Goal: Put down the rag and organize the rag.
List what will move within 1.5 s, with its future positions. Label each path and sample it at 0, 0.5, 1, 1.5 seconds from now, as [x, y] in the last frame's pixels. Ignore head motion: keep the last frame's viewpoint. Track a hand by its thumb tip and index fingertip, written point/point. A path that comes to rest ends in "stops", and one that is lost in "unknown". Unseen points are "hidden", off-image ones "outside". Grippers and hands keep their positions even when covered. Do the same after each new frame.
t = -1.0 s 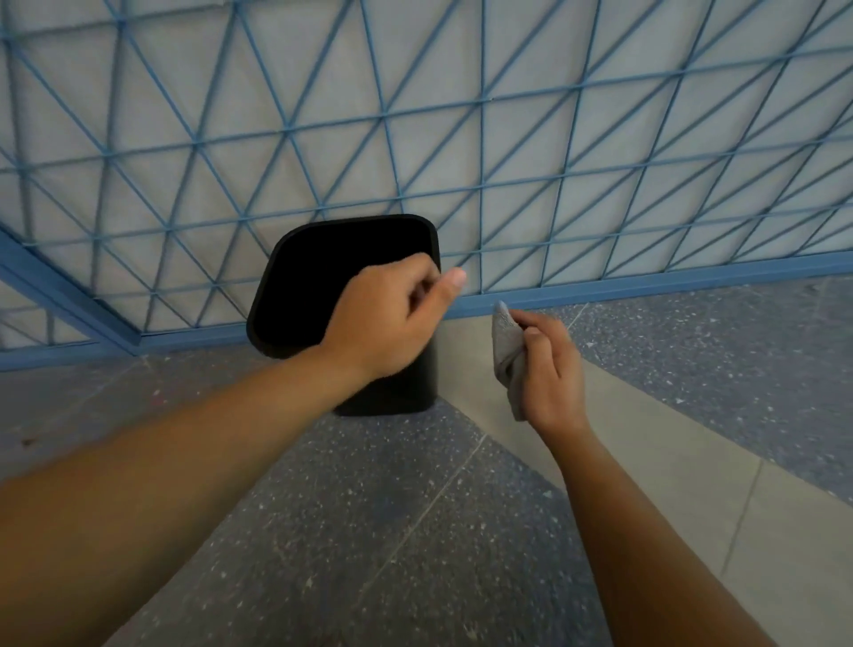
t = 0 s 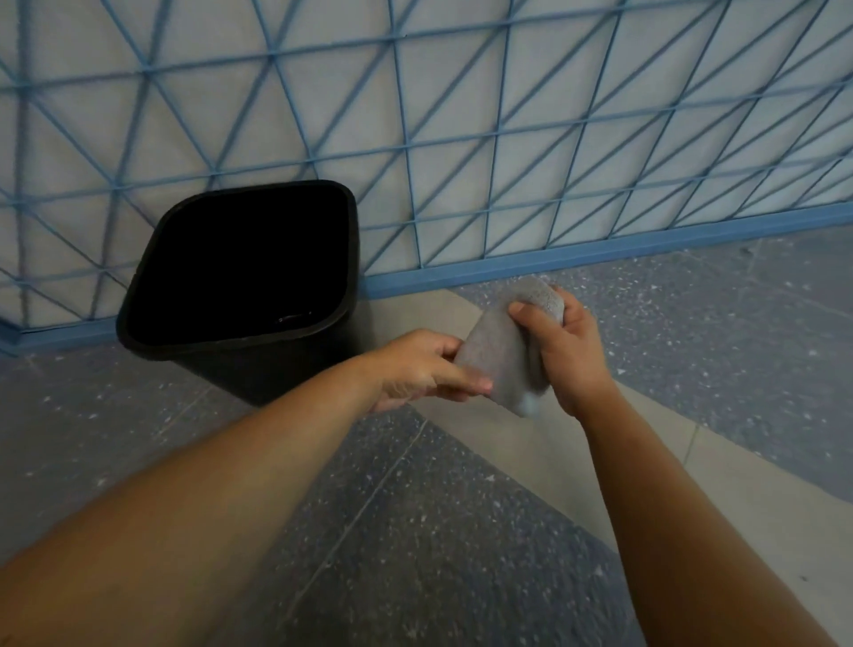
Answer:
gray rag: [508, 347] [472, 314] [465, 326] [463, 325]
left hand: [489, 384]/[492, 370] [436, 281]/[439, 285] [444, 327]/[435, 307] [445, 346]/[430, 303]
right hand: [513, 307]/[516, 308] [495, 288]/[509, 296] [495, 313]/[486, 301] [477, 346]/[487, 304]

